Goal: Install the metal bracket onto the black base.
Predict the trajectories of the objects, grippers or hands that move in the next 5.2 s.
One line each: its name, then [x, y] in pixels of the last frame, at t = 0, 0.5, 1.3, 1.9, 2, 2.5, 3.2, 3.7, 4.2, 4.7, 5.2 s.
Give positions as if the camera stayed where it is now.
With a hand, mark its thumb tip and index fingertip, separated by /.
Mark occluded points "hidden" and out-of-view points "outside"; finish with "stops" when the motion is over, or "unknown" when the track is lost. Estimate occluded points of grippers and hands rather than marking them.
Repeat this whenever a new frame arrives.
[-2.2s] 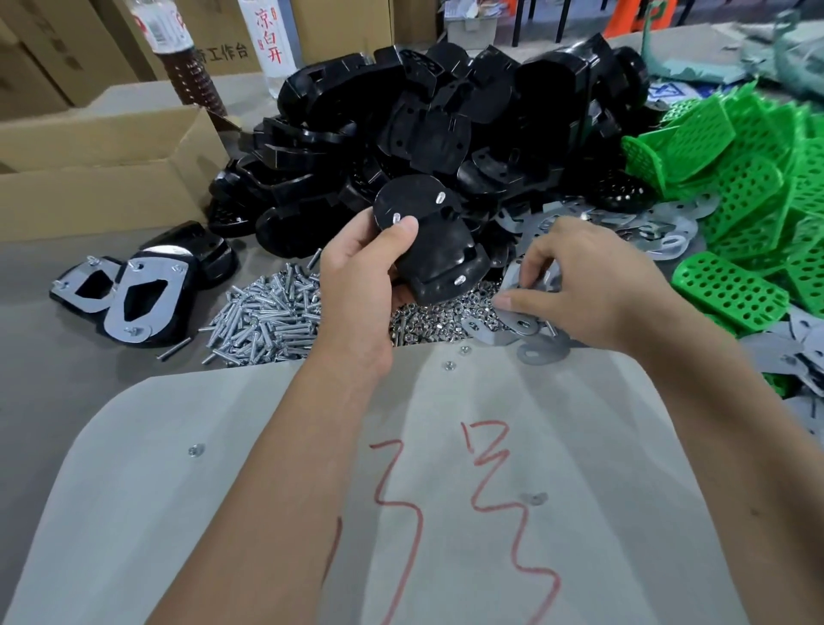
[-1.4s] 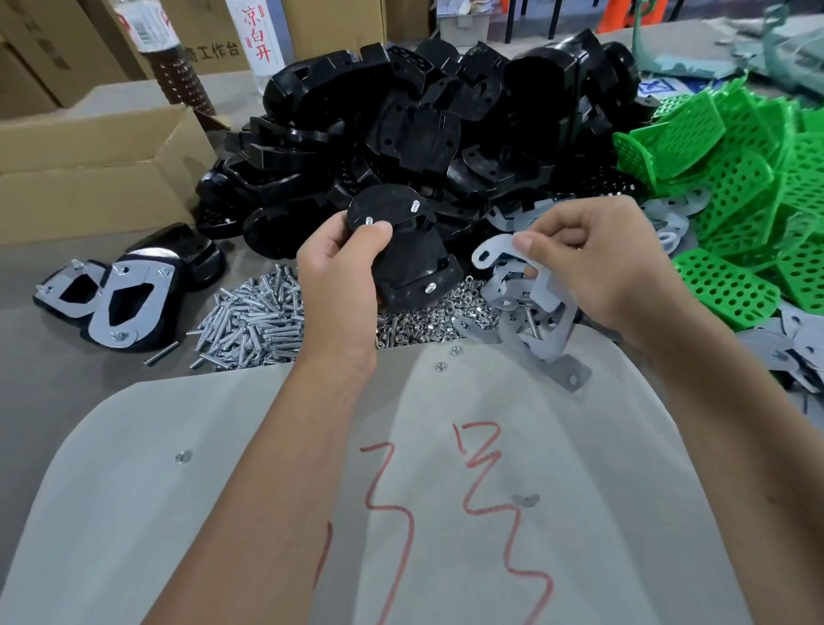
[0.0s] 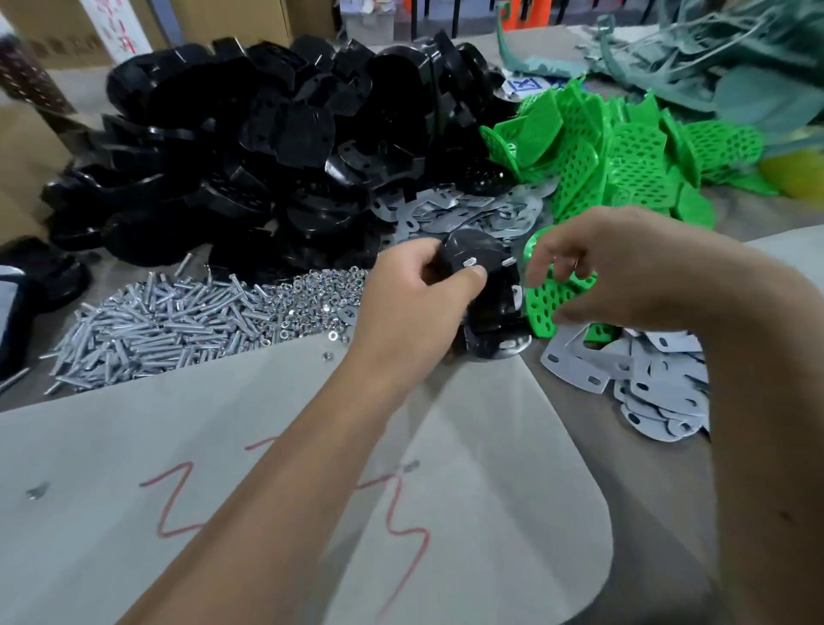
black plastic base: [487, 294] [513, 297] [270, 272] [289, 267] [291, 264] [295, 271] [304, 268] [299, 267] stops
three-hole metal bracket: [574, 358] [579, 350] [341, 200] [306, 255] [312, 251] [319, 257] [314, 265] [305, 267] [311, 264] [307, 265] [303, 264]
left hand: [477, 271]/[479, 275] [515, 274]/[511, 276] [248, 249]/[256, 244] [271, 249]/[263, 216] [270, 251]/[263, 213] [264, 250]/[268, 217] [278, 272]/[269, 209] [291, 254]/[286, 218] [305, 277]/[284, 220] [296, 286]/[284, 219] [297, 286]/[292, 225]
right hand: [546, 323]/[528, 291] [570, 348]/[560, 323] [356, 220]/[353, 186] [313, 251]/[307, 211] [317, 245]/[312, 210] [327, 250]/[324, 214] [321, 255]/[314, 217] [308, 259]/[302, 214] [324, 249]/[310, 217] [316, 254]/[335, 245] [316, 265]/[326, 240]

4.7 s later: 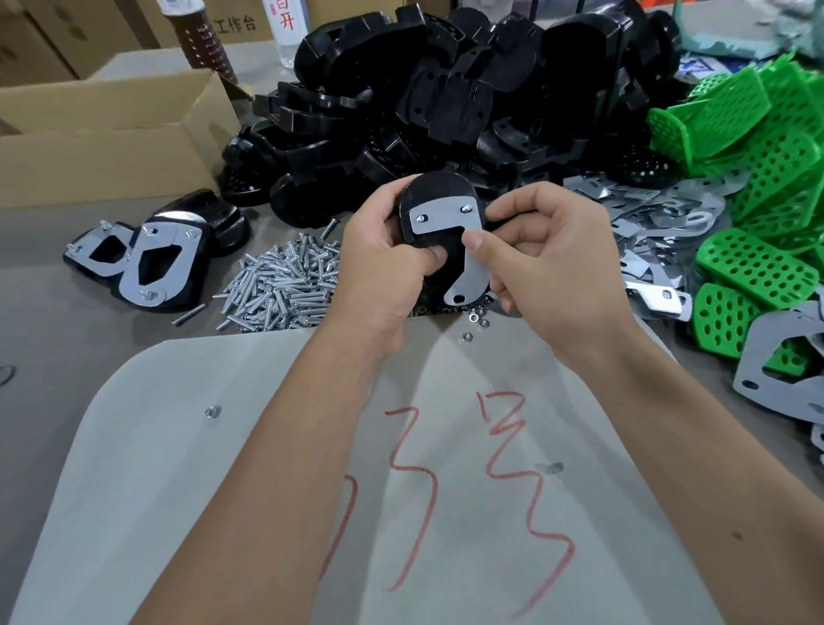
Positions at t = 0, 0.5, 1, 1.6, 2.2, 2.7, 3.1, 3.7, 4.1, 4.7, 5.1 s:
black plastic base: [444, 240] [443, 240] [450, 217] [460, 220] [488, 215] [492, 216] [490, 212] [492, 201] [462, 230] [457, 229] [450, 234]
three-hole metal bracket: [463, 241] [461, 239] [474, 219] [483, 223] [507, 203] [508, 210] [510, 203] [510, 193] [483, 227] [480, 231] [469, 233]
left hand: [438, 262]/[438, 193] [440, 262]/[445, 199] [448, 270]/[458, 200] [452, 315]/[462, 215] [493, 273]/[435, 193] [503, 290]/[512, 263] [507, 293]/[512, 263] [492, 276]/[450, 181] [443, 192]/[455, 198] [425, 208]/[451, 188] [414, 195]/[431, 199]
right hand: [470, 231]/[491, 223] [469, 243]/[484, 217] [486, 226]/[503, 203] [492, 230]/[519, 233] [518, 204]/[549, 213] [514, 195]/[525, 195] [526, 194]/[531, 192] [518, 183]/[555, 167] [484, 219]/[487, 178] [488, 219]/[475, 189] [477, 225]/[471, 200]

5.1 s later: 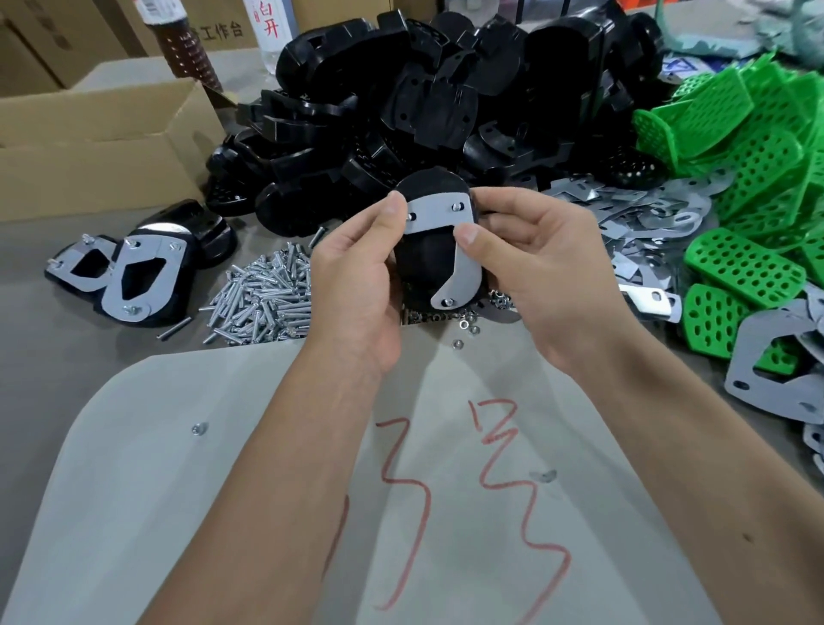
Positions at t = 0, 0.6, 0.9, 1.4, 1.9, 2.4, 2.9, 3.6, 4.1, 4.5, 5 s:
black plastic base: [438, 241] [434, 248] [443, 252] [439, 257] [541, 201] [591, 192] [476, 258] [476, 249] [479, 237] stops
three-hole metal bracket: [457, 240] [452, 239] [462, 247] [461, 255] [561, 198] [610, 186] [490, 251] [489, 244] [496, 236] stops
curved two-hole metal bracket: hidden hidden hidden hidden [565, 343] [553, 343] [383, 205] [377, 182] [436, 235] [447, 251] [448, 253]
left hand: [400, 203]/[418, 206] [400, 220]/[413, 224] [418, 221]/[424, 234] [429, 224]/[432, 222] [495, 152]/[516, 183] [558, 314]/[544, 291] [336, 192]/[351, 188] [360, 189]/[390, 208] [437, 236]/[437, 236] [449, 258]/[447, 256] [437, 240]/[434, 255]
right hand: [465, 232]/[458, 206] [459, 255]/[452, 257] [464, 246]/[458, 250] [458, 245]/[448, 235] [560, 189]/[548, 192] [614, 176]/[602, 186] [484, 234]/[483, 246] [488, 223]/[491, 238] [500, 219]/[496, 226] stops

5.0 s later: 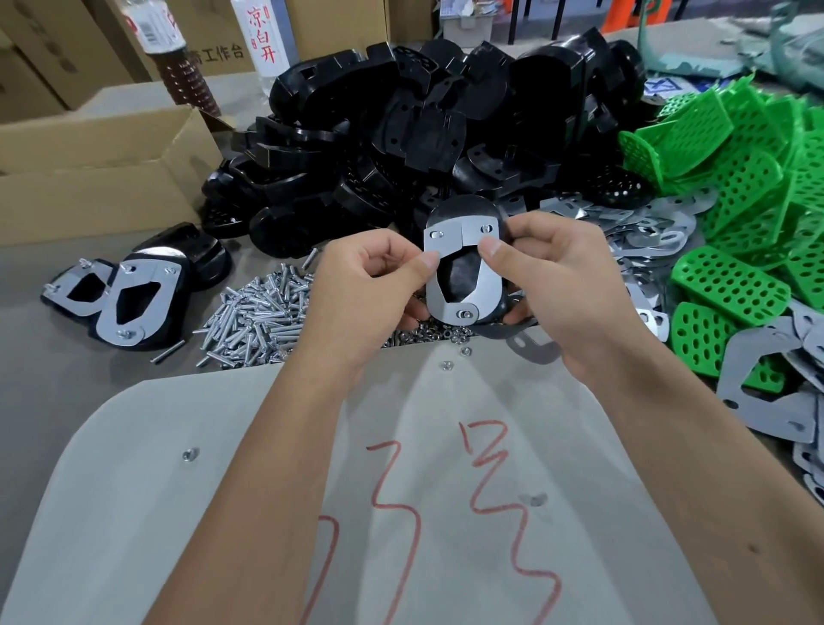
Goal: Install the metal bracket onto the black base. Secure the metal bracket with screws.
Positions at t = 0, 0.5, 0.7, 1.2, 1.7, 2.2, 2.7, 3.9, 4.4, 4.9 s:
black plastic base: [466, 262] [463, 264] [456, 261] [398, 258] [399, 258] [380, 248] [414, 263] [446, 270] [460, 265] [460, 264]
three-hole metal bracket: [484, 262] [482, 264] [477, 259] [419, 250] [420, 251] [402, 239] [436, 260] [470, 272] [485, 271] [486, 266]
curved two-hole metal bracket: [438, 274] [438, 276] [431, 272] [381, 265] [381, 266] [363, 254] [393, 271] [425, 284] [438, 282] [439, 277]
small steel nut: [466, 350] [466, 350] [466, 350] [466, 350] [455, 339] [445, 329] [480, 242] [477, 237] [488, 228] [485, 225]
left hand: [427, 262]/[424, 277] [432, 256]/[440, 245] [443, 246]/[448, 241] [389, 239]/[396, 243] [382, 239]/[392, 244] [363, 232]/[375, 231] [398, 246]/[409, 252] [437, 253]/[448, 240] [453, 246]/[461, 235] [445, 248]/[456, 235]
right hand: [487, 243]/[482, 249] [485, 242]/[472, 247] [481, 238]/[463, 249] [456, 336]/[452, 320] [449, 333]/[449, 327] [434, 325]/[436, 326] [476, 251]/[483, 240] [472, 250]/[473, 233] [473, 240]/[486, 216] [486, 236]/[485, 223]

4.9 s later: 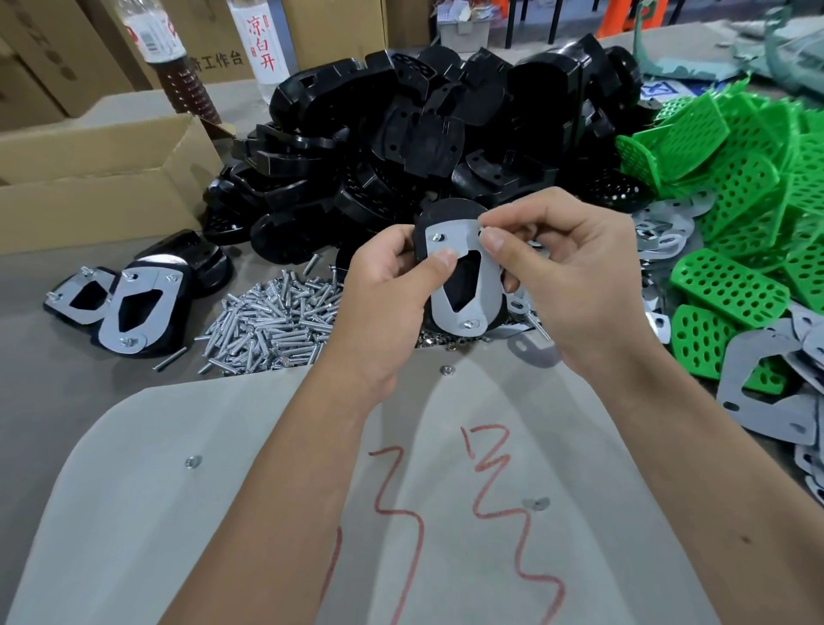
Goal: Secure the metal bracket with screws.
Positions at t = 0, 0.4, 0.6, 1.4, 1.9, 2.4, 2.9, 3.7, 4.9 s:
black plastic base: [460, 269] [461, 267] [462, 265] [450, 256] [449, 261] [452, 262] [459, 266] [391, 253] [404, 255]
three-hole metal bracket: [485, 271] [485, 272] [487, 270] [475, 254] [474, 263] [479, 265] [484, 272] [416, 254] [427, 252]
curved two-hole metal bracket: [439, 282] [442, 284] [442, 280] [428, 269] [429, 274] [434, 275] [443, 281] [396, 264] [394, 265]
small steel nut: [484, 231] [489, 233] [485, 228] [465, 214] [469, 223] [474, 223] [480, 229] [403, 224] [418, 221]
small steel nut: [447, 370] [447, 370] [447, 370] [447, 370] [447, 370] [447, 370] [447, 370] [443, 368] [452, 296]
left hand: [445, 254]/[455, 241] [453, 255]/[461, 237] [450, 254]/[461, 237] [432, 246]/[445, 239] [432, 249]/[444, 241] [435, 250]/[446, 240] [446, 255]/[449, 242] [390, 232]/[372, 253] [394, 242]/[397, 245]
right hand: [485, 241]/[484, 229] [479, 243]/[498, 236] [476, 239]/[485, 225] [488, 222]/[494, 238] [467, 249]/[469, 209] [462, 253]/[479, 214] [480, 238]/[484, 237] [436, 378]/[439, 365] [451, 301]/[466, 304]

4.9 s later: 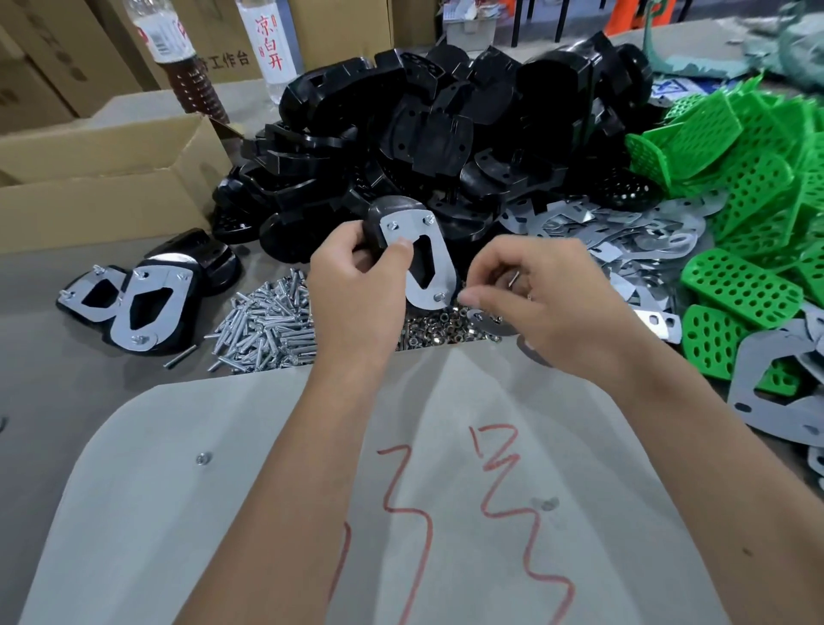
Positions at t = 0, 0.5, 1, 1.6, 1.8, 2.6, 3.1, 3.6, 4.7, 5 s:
black plastic base: [413, 254] [471, 268] [479, 266] [475, 256] [472, 257] [460, 264] [457, 261] [453, 246] [465, 251] [464, 248]
three-hole metal bracket: [436, 251] [495, 274] [504, 287] hidden hidden [484, 267] [484, 267] [475, 265] [487, 278] hidden
curved two-hole metal bracket: [403, 264] [471, 277] [485, 282] [480, 280] [477, 279] [441, 282] [443, 279] [457, 265] [464, 273] [466, 274]
small steel nut: [427, 220] hidden hidden hidden hidden [474, 230] [477, 231] hidden hidden hidden
small steel nut: [461, 295] [475, 236] [474, 236] [476, 237] [473, 240] [431, 246] [436, 245] [459, 233] stops
left hand: [404, 241]/[406, 244] [473, 245]/[467, 246] [487, 252]/[481, 249] [485, 248]/[463, 244] [478, 255]/[466, 252] [446, 271]/[440, 259] [447, 265]/[440, 253] [461, 239]/[436, 237] [470, 242]/[447, 237] [470, 240]/[445, 237]
right hand: [460, 300]/[476, 304] [480, 242]/[479, 230] [481, 238]/[476, 237] [484, 240]/[479, 236] [483, 237]/[480, 239] [492, 236]/[488, 232] [484, 239]/[483, 237] [474, 239]/[470, 223] [472, 237]/[462, 224] [479, 225]/[466, 227]

